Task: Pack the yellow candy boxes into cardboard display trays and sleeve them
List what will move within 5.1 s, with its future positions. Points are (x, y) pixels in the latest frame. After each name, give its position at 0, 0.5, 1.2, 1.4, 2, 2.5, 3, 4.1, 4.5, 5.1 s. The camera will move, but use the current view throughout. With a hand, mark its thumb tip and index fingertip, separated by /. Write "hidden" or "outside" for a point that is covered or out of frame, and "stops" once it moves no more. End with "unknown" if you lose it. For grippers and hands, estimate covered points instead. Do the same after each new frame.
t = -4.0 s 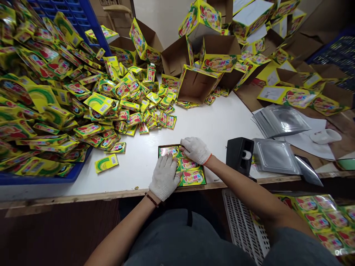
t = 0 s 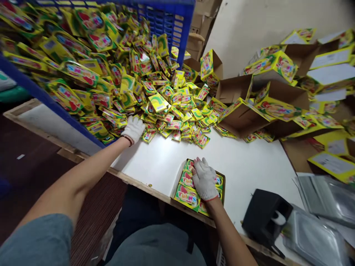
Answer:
yellow candy box: hidden (197, 169) (219, 195) (220, 198) (220, 193) hidden hidden hidden hidden hidden
yellow candy box: (149, 135) (149, 135) (149, 135) (149, 135) (149, 135) (152, 136) (202, 166) (183, 147) (222, 167) (215, 175)
left hand: (144, 128)/(145, 131) (191, 173)/(186, 158) (187, 166)/(191, 164) (193, 165)/(199, 162) (172, 149)/(171, 142) (158, 142)/(149, 137) (197, 174)/(192, 153) (179, 156)/(177, 142) (207, 173)/(212, 158) (209, 184)/(212, 168)
right hand: (194, 169)/(193, 162) (205, 171)/(207, 159) (210, 199)/(213, 189) (218, 208)/(210, 195) (209, 202)/(210, 200) (207, 181)/(203, 175) (209, 172)/(210, 161) (218, 175)/(218, 168) (229, 162)/(226, 164) (216, 172)/(213, 165)

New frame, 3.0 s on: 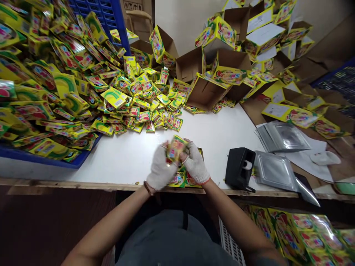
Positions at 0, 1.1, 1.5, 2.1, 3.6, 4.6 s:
yellow candy box: (176, 149) (156, 138) (194, 144) (192, 152) stops
left hand: (173, 159)/(163, 141) (155, 148)/(149, 135) (183, 154)/(183, 139) (188, 163)/(188, 148) (186, 145)/(185, 146) (188, 145)/(186, 142)
right hand: (182, 152)/(181, 142) (192, 152)/(191, 146) (199, 137)/(197, 140) (192, 150)/(189, 145) (196, 142)/(194, 148) (197, 144)/(193, 144)

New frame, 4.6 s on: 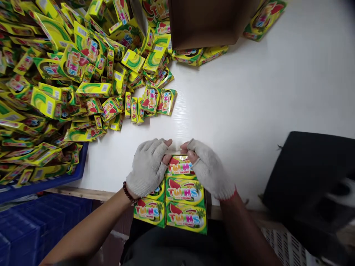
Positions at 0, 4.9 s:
filled yellow cardboard display tray: (171, 194) (146, 226)
yellow candy box: (181, 166) (164, 195)
right hand: (188, 151)/(181, 150) (190, 237)/(203, 204)

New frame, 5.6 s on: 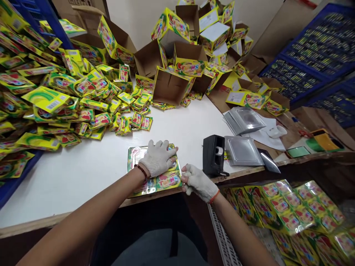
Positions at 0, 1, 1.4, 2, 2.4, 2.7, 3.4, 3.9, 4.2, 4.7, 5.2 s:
filled yellow cardboard display tray: (155, 170) (155, 166) (154, 166) (154, 166) (155, 166) (155, 166) (156, 168) (155, 169) (160, 160) (160, 148) (161, 147)
clear plastic tray cover: (154, 168) (153, 164) (153, 164) (153, 164) (154, 164) (154, 165) (155, 166) (155, 168) (160, 159) (160, 147) (161, 146)
strip of clear tape: hidden hidden hidden (226, 174) (212, 174) (181, 159) (179, 163) hidden hidden hidden hidden
left hand: (173, 158)/(176, 149) (183, 168)/(178, 148) (183, 166)/(178, 148) (182, 167)/(178, 147) (182, 170)/(178, 149) (182, 168)/(178, 149) (176, 158)/(179, 149) (151, 176)/(154, 161) (149, 174)/(152, 159) (159, 174)/(164, 175) (160, 171)/(165, 172)
right hand: (178, 176)/(183, 172) (215, 174)/(215, 178) (226, 164)/(224, 167) (223, 177)/(222, 181) (209, 179)/(213, 185) (183, 161)/(188, 162) (181, 163)/(179, 164) (174, 185)/(169, 173) (175, 179)/(167, 172) (220, 167)/(215, 160) (228, 169)/(226, 172)

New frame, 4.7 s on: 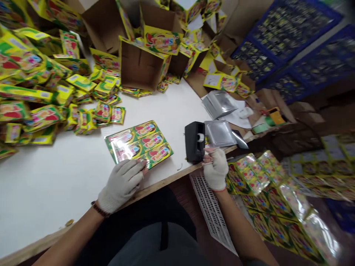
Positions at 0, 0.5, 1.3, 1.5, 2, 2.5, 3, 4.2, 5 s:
filled yellow cardboard display tray: (139, 146) (139, 145) (142, 145) (142, 146) (142, 147) (141, 147) (146, 146) (150, 143) (150, 143)
clear plastic tray cover: (138, 146) (138, 144) (141, 145) (141, 146) (142, 146) (140, 146) (146, 145) (150, 142) (150, 142)
strip of clear tape: hidden hidden (206, 166) (197, 174) (156, 171) (156, 168) hidden hidden hidden
strip of clear tape: hidden hidden hidden hidden hidden hidden hidden (209, 156) (208, 166)
left hand: (140, 176)/(147, 175) (142, 173)/(148, 172) (145, 173)/(147, 174) (144, 174)/(147, 175) (144, 173)/(150, 170) (152, 167)/(151, 168) (123, 154)/(123, 147) (157, 168)/(160, 167) (155, 170)/(157, 169)
right hand: (203, 157)/(198, 151) (210, 156)/(208, 159) (205, 169)/(205, 174) (194, 175)/(197, 181) (157, 170)/(159, 176) (155, 167)/(161, 173) (165, 139)/(172, 138) (209, 153)/(206, 156) (207, 168)/(207, 173)

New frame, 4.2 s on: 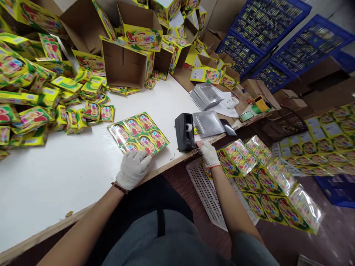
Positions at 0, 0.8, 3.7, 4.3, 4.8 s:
filled yellow cardboard display tray: (138, 136) (138, 136) (251, 185) (246, 184) hidden
clear plastic tray cover: (138, 135) (138, 136) (252, 184) (247, 183) hidden
strip of clear tape: (196, 144) (196, 153) hidden hidden hidden
left hand: (147, 158)/(150, 158) (145, 160)/(147, 160) (156, 167)/(156, 165) (155, 170)/(148, 164) (134, 157)/(136, 152)
right hand: (196, 141)/(194, 145) (195, 155)/(196, 160) (252, 184)/(246, 180) unknown

